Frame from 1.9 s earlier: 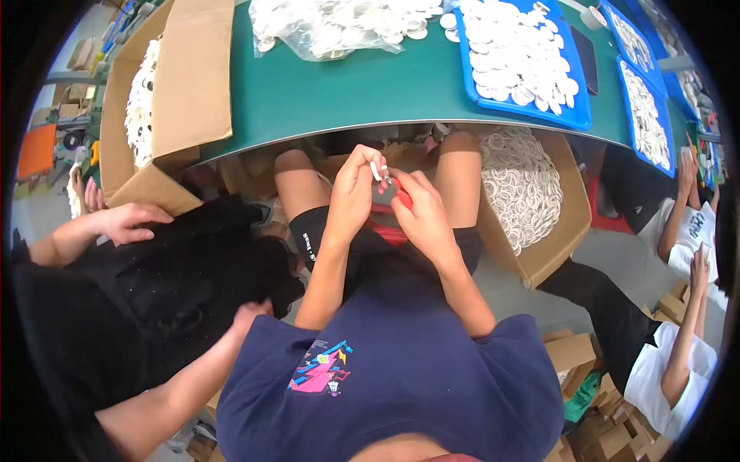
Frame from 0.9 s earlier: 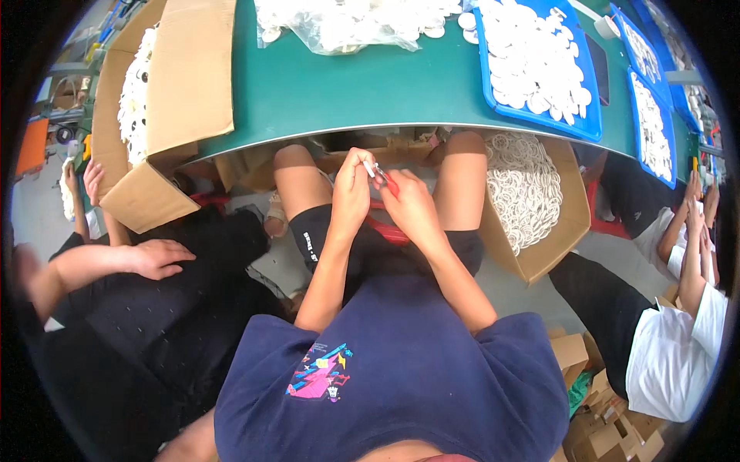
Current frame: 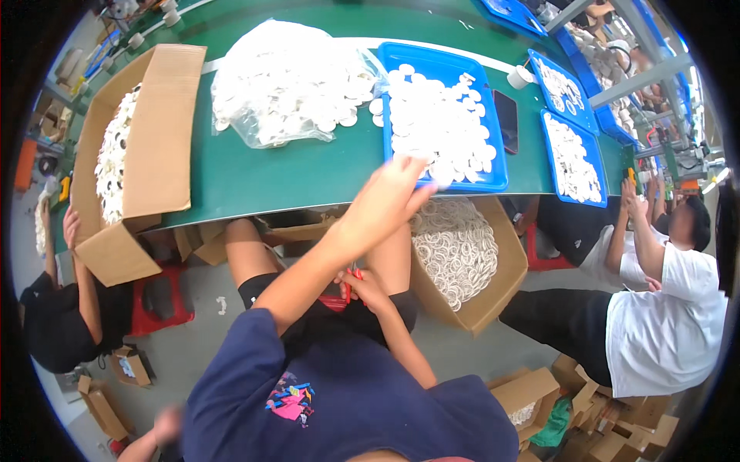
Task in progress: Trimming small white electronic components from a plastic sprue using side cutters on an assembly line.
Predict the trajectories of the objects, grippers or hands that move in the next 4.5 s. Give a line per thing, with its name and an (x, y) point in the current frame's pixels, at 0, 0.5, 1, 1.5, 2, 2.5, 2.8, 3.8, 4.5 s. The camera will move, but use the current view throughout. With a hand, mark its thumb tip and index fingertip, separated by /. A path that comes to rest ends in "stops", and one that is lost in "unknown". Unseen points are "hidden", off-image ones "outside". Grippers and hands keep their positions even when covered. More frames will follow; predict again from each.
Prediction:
red-handled side cutters: (350, 278) (347, 272) (347, 271) (348, 271) (338, 258) (335, 267) (334, 271) (335, 257) (335, 275)
small white disc component: hidden hidden hidden hidden (316, 238) (313, 250) (313, 257) (313, 220) hidden
small white disc component: hidden hidden hidden hidden (349, 135) (349, 135) (349, 135) (349, 135) (331, 123)
left hand: (429, 187)/(425, 170) (351, 124)/(354, 111) (360, 117)/(359, 106) (385, 109)/(370, 106) (306, 225)/(320, 235) (313, 250)/(316, 248) (313, 254)/(317, 254) (305, 228)/(304, 226) (350, 140)/(347, 126)
right hand: (342, 273)/(340, 283) (338, 272)/(338, 280) (337, 271)/(337, 278) (340, 270)/(338, 275) (324, 263)/(321, 260) (333, 275)/(336, 267) (331, 276)/(331, 263) (315, 252)/(321, 264) (327, 274)/(326, 282)

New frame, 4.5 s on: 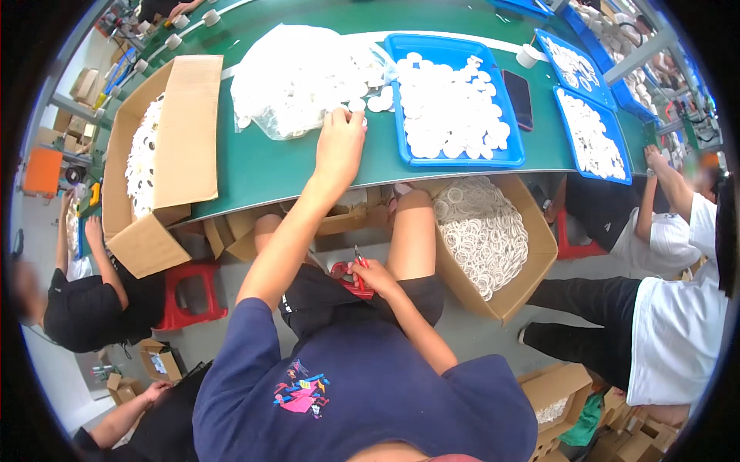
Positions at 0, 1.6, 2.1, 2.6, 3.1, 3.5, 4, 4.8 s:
red-handled side cutters: (361, 264) (350, 233) (365, 262) (368, 259) (342, 245) (344, 247) (329, 217) (368, 258)
small white disc component: (345, 113) (329, 210) hidden hidden hidden hidden hidden hidden
small white disc component: hidden hidden hidden (377, 113) (319, 231) (324, 233) hidden hidden
small white disc component: hidden hidden hidden hidden (375, 108) (375, 108) (375, 108) (333, 176)
left hand: (365, 128)/(361, 116) (333, 214)/(332, 215) (404, 127)/(400, 103) (379, 119)/(374, 108) (317, 226)/(324, 230) (319, 228)/(327, 231) (325, 209)/(319, 204) (385, 114)/(382, 100)
right hand: (353, 263)/(352, 271) (341, 227)/(344, 237) (356, 261)/(358, 271) (359, 262)/(359, 267) (336, 251)/(333, 238) (340, 251)/(336, 237) (319, 219)/(324, 229) (359, 258)/(358, 266)

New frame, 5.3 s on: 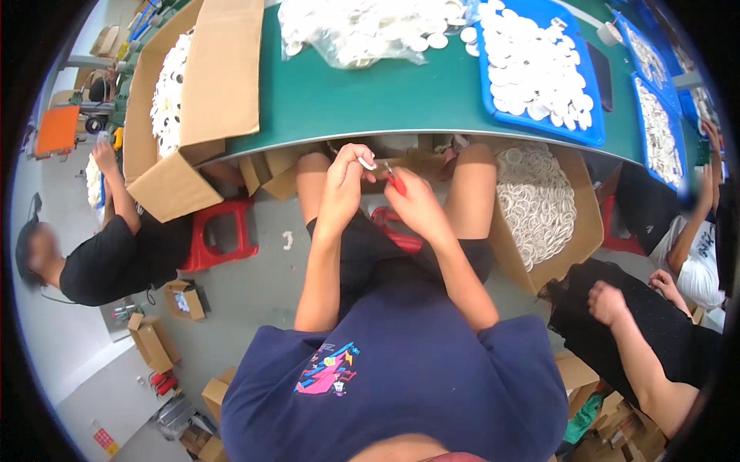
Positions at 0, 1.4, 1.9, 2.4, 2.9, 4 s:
red-handled side cutters: (397, 181) (411, 228) (410, 211) (420, 188) (385, 187) (385, 167)
small white disc component: (367, 163) (468, 184) hidden hidden hidden hidden
small white disc component: hidden hidden hidden (423, 75) (364, 170) hidden
left hand: (362, 161)/(374, 164) (464, 188)/(465, 179) (437, 52)/(432, 38) (420, 73)/(422, 68) (360, 166)/(368, 169) (382, 140)/(387, 146)
right hand: (392, 188)/(389, 182) (401, 203)/(402, 212) (399, 208)/(401, 220) (409, 192)/(404, 191) (382, 191)/(383, 183) (376, 164)/(377, 163)

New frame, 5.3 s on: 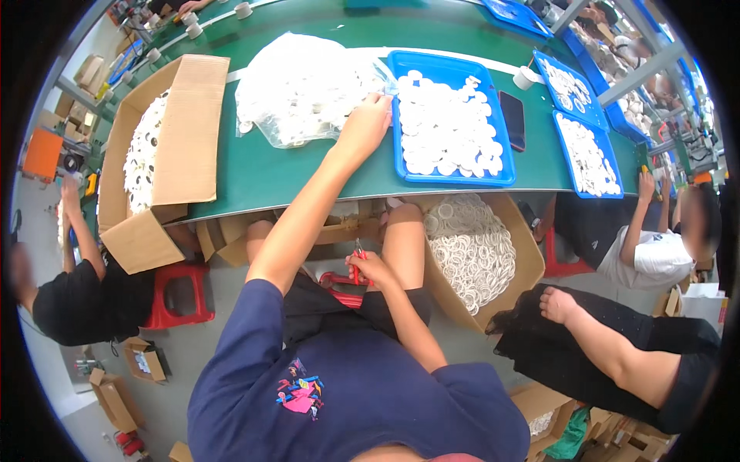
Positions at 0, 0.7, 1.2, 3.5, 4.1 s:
red-handled side cutters: (358, 259) (364, 255) (330, 218) (359, 258) (336, 268)
small white disc component: hidden (353, 139) (311, 210) hidden hidden
left hand: (390, 113)/(391, 97) (346, 144)/(349, 140) (308, 199)/(317, 204) (423, 129)/(425, 119) (244, 313)/(227, 310)
right hand: (349, 257)/(351, 265) (355, 257)/(351, 255) (326, 220)/(329, 217) (348, 257)/(353, 267) (334, 275)/(341, 275)

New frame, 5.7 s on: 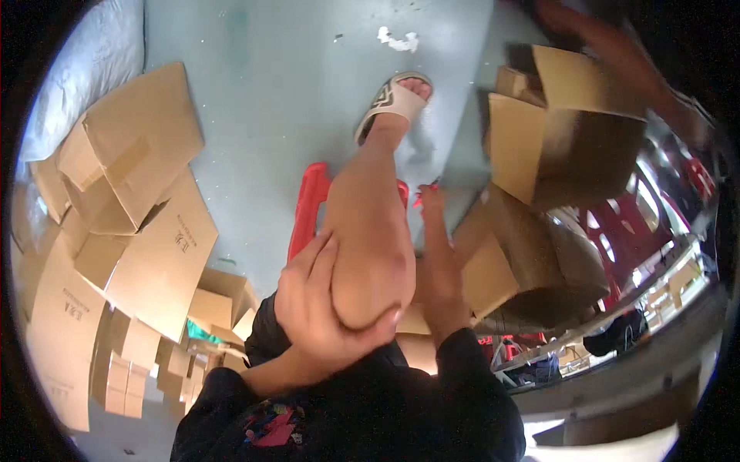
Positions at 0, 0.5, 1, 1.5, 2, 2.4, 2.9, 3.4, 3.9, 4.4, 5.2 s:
red-handled side cutters: (425, 194) (459, 331) (423, 361) (385, 347) (427, 383) (428, 397) (430, 393) (457, 363) (454, 312) (442, 315) (442, 396)
small white disc component: hidden hidden (430, 370) (443, 351) (455, 401) (449, 406) (449, 397) (475, 374) (469, 326) hidden hidden
small white disc component: hidden hidden (491, 429) (491, 429) (491, 429) (491, 429) (491, 429) (491, 429) (491, 429) (497, 422) (470, 415)
left hand: (404, 307)/(345, 240) (448, 356)/(467, 345) (422, 371)/(436, 367) (443, 356)/(445, 350) (459, 402)/(455, 405) (455, 406)/(448, 409) (456, 396)/(449, 399) (482, 376)/(473, 376) (472, 331)/(476, 322) (494, 415)/(502, 421) (474, 412)/(469, 411)
right hand: (432, 185)/(429, 189) (457, 322)/(449, 316) (430, 361)/(433, 358) (377, 348)/(378, 342) (424, 386)/(432, 378) (426, 399)/(441, 393) (426, 395)/(441, 390) (452, 366)/(458, 358) (467, 312)/(456, 308) (445, 317)/(437, 310) (440, 401)/(447, 390)

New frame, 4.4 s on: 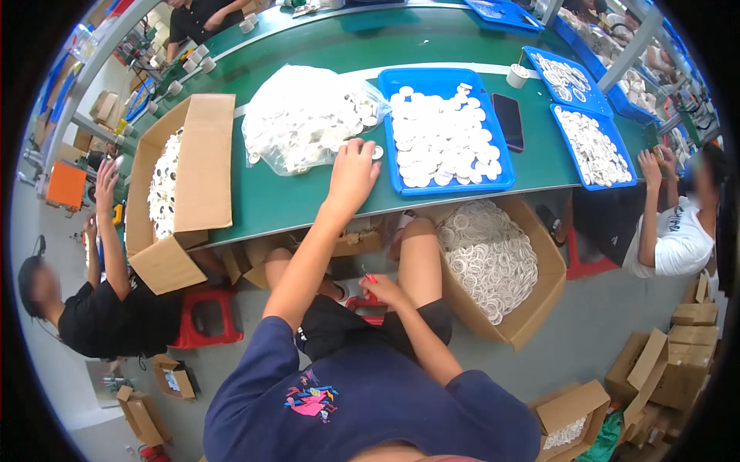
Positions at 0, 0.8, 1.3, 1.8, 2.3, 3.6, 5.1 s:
red-handled side cutters: (369, 281) (350, 279) (348, 284) (344, 242) (367, 292) (382, 280) (370, 294)
small white disc component: (376, 151) (312, 260) (327, 269) (333, 224) (362, 264) hidden hidden
open cardboard box with flat liner: (358, 237) (358, 237) (358, 237) (358, 237) (358, 237) (358, 237) (353, 263)
left hand: (381, 161)/(376, 141) (314, 254)/(322, 255) (325, 263)/(332, 266) (322, 227)/(329, 230) (358, 254)/(360, 256) (347, 150)/(346, 141) (297, 244)/(307, 237)
right hand: (361, 281)/(363, 288) (343, 284)/(341, 279) (343, 287)/(342, 279) (331, 244)/(337, 254) (357, 274)/(359, 287) (376, 277)/(371, 280) (365, 297)/(374, 303)

